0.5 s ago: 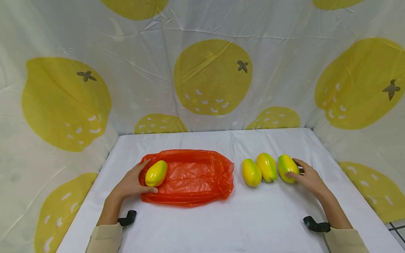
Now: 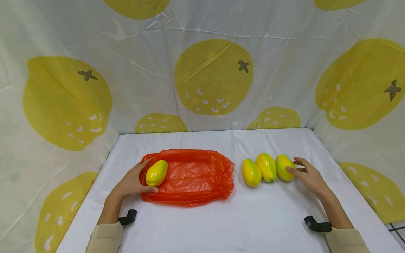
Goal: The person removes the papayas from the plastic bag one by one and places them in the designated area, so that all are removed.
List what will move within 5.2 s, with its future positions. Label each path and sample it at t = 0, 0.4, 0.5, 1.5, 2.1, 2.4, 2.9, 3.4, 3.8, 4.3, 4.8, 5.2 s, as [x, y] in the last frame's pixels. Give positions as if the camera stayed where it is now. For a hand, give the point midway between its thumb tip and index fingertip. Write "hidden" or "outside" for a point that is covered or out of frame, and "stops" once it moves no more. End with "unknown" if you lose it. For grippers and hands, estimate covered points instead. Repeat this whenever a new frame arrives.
right hand: [287, 162] [289, 156] [288, 153] [243, 145] [212, 148] [200, 152] [185, 156] [173, 163] [165, 167] [159, 170] [155, 173] [153, 174]

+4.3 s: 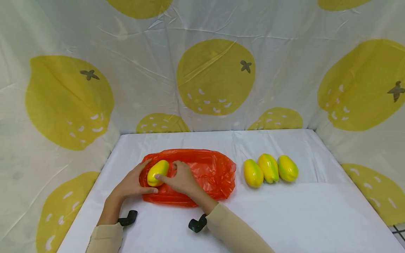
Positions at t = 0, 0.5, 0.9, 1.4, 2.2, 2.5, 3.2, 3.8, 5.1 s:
yellow papaya: [158, 173] [158, 173] [159, 173] [165, 170] [182, 166] [187, 165] [208, 159] [229, 158] [291, 153]
right hand: [160, 170] [157, 173] [155, 174] [159, 172] [177, 166] [183, 166] [205, 159] [226, 158] [290, 152]

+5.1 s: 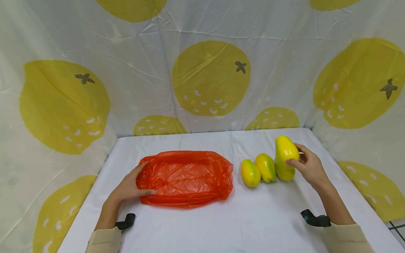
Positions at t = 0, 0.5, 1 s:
yellow papaya: [287, 153] [304, 155] [307, 161]
right hand: [286, 151] [303, 154] [307, 158]

